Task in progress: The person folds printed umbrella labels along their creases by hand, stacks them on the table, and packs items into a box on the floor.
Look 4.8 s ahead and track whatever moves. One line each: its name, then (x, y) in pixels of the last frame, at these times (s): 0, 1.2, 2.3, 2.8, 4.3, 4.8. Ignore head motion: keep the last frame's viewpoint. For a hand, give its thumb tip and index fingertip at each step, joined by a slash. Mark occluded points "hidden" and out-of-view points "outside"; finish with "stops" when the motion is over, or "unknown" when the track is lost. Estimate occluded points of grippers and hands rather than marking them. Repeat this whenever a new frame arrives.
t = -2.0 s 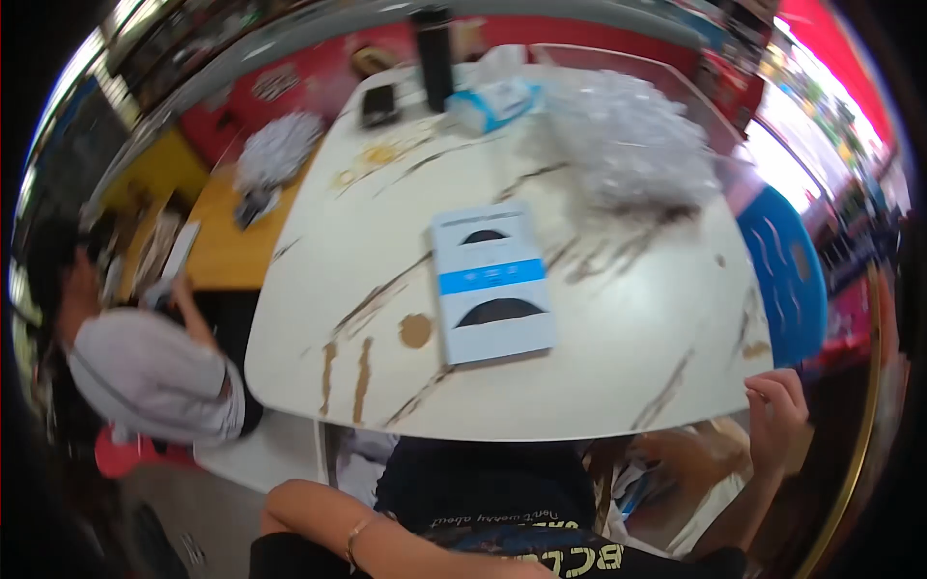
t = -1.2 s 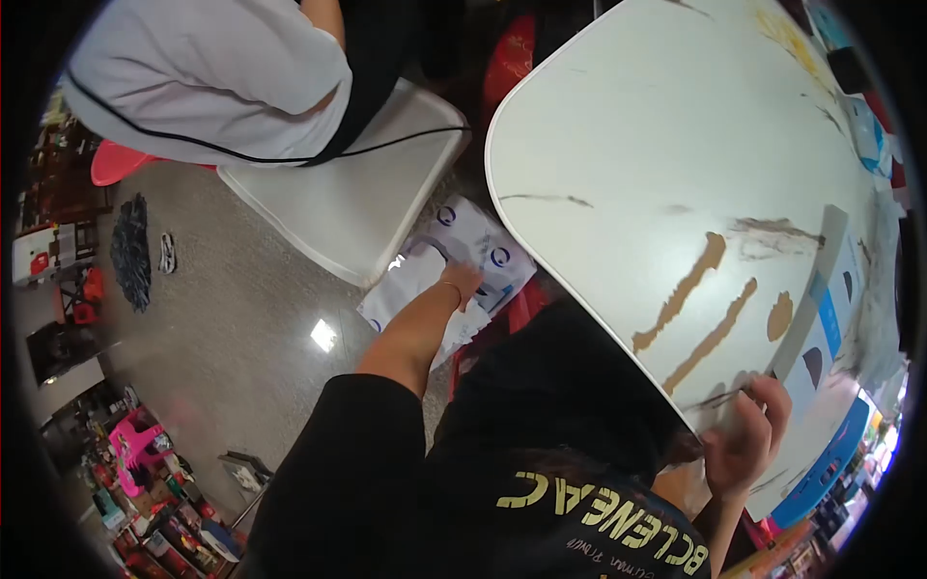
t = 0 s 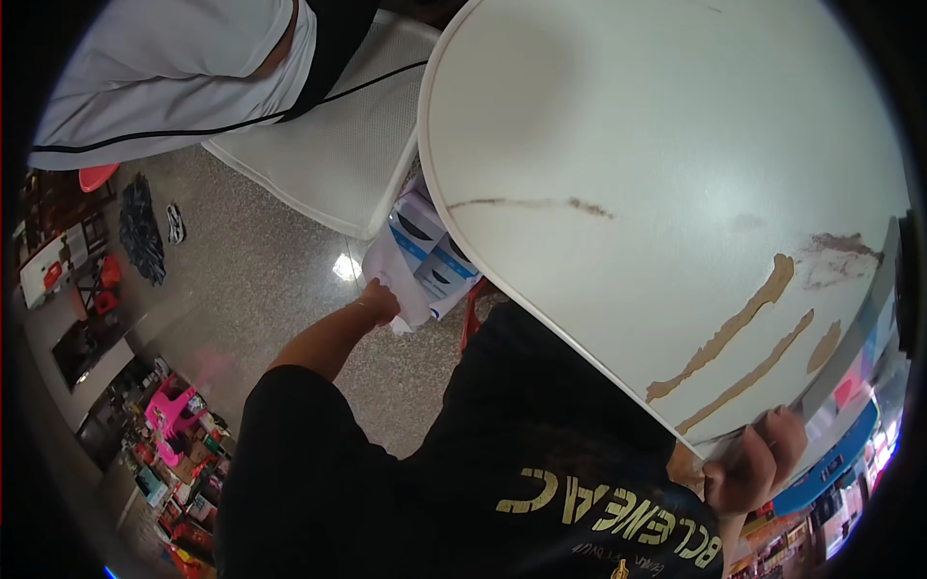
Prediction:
left hand: (387, 309)/(391, 307) (413, 319)/(411, 321) (413, 305)/(413, 305) stops

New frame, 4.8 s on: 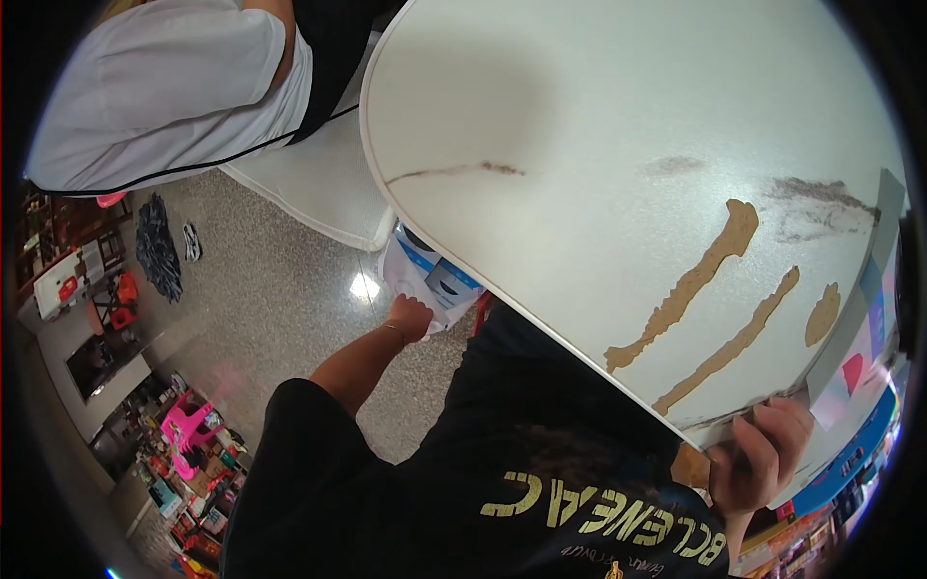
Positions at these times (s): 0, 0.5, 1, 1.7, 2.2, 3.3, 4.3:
left hand: (426, 316)/(427, 315) (426, 317)/(427, 315) (447, 322)/(447, 317) (441, 330)/(445, 328) (447, 328)/(447, 327) (462, 313)/(466, 290) (605, 340)/(600, 355)
right hand: (710, 445)/(738, 429) (707, 446)/(737, 429) (714, 438)/(742, 423) (719, 430)/(744, 417) (717, 427)/(741, 411) (725, 432)/(749, 422) (818, 472)/(848, 465)

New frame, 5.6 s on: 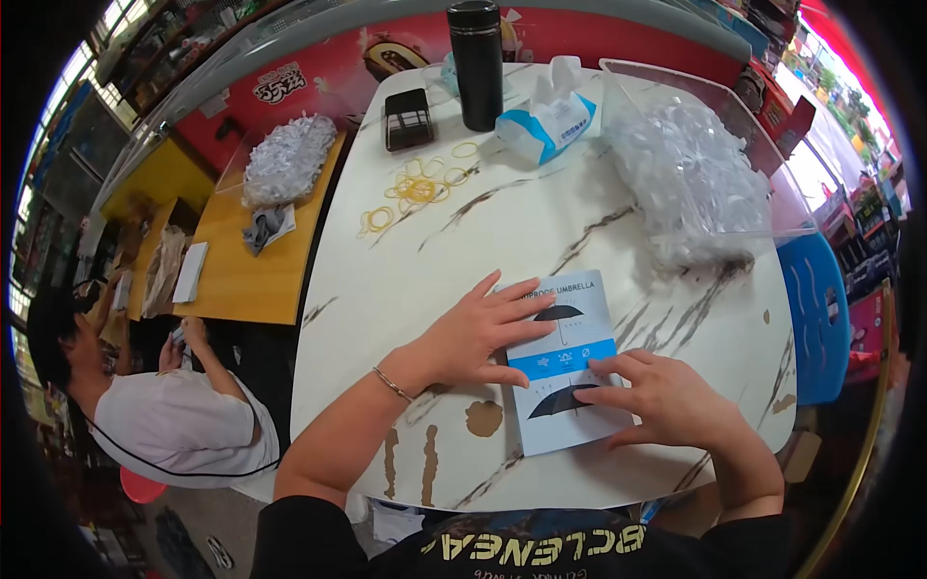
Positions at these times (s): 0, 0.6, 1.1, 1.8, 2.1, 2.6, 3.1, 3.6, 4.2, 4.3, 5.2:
printed umbrella label sheet: (563, 360) (563, 360) (566, 365) (566, 262) (550, 232) (547, 234) (558, 243) (564, 250) (506, 215) (500, 214) (530, 275)
left hand: (526, 388)/(549, 329) (517, 404)/(553, 329) (519, 408)/(551, 335) (490, 303)/(499, 300) (487, 284)/(508, 278) (503, 296)/(522, 302) (508, 304)/(523, 321) (511, 308)/(530, 324) (482, 270)/(496, 282) (472, 262)/(491, 270) (424, 249)/(509, 260)
right hand: (616, 438)/(590, 394) (625, 424)/(602, 407) (619, 435)/(613, 427) (660, 244)/(681, 192) (611, 249)/(632, 177) (563, 307)/(544, 279) (518, 350)/(501, 335) (527, 354)/(507, 344) (663, 265)/(647, 260) (741, 216)/(740, 202) (592, 335)/(574, 328)

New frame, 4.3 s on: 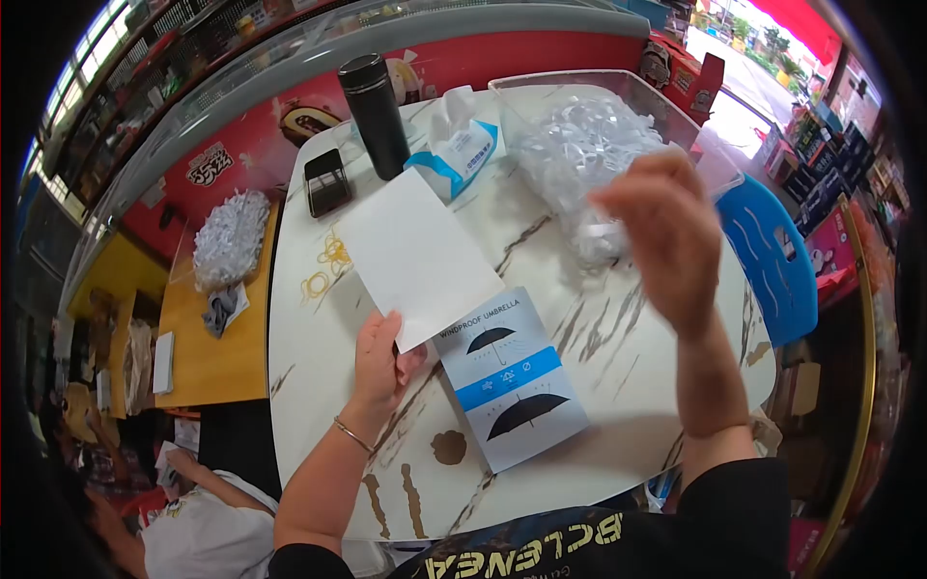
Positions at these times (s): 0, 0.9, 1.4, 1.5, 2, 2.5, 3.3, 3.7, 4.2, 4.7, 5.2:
printed umbrella label sheet: (417, 258) (446, 311) (439, 328) (446, 326) (462, 348) (457, 326) (473, 293) (473, 293) (473, 294) stops
left hand: (393, 309)/(413, 313) (347, 308)/(426, 300) (351, 310)/(416, 294) (370, 318)/(423, 296) (428, 371)/(439, 300) (431, 359)/(441, 299) (384, 308)/(395, 279) (394, 317)/(417, 299) (403, 327)/(419, 302) stops
right hand: (612, 207)/(598, 198) (502, 352)/(477, 351) (490, 339)/(480, 325) (492, 332)/(482, 325) (504, 359)/(484, 352) (493, 325)/(494, 293) (508, 282)/(505, 275) (506, 283)/(504, 275) (502, 289)/(503, 271) (500, 295)/(501, 277) (499, 295)/(501, 280)

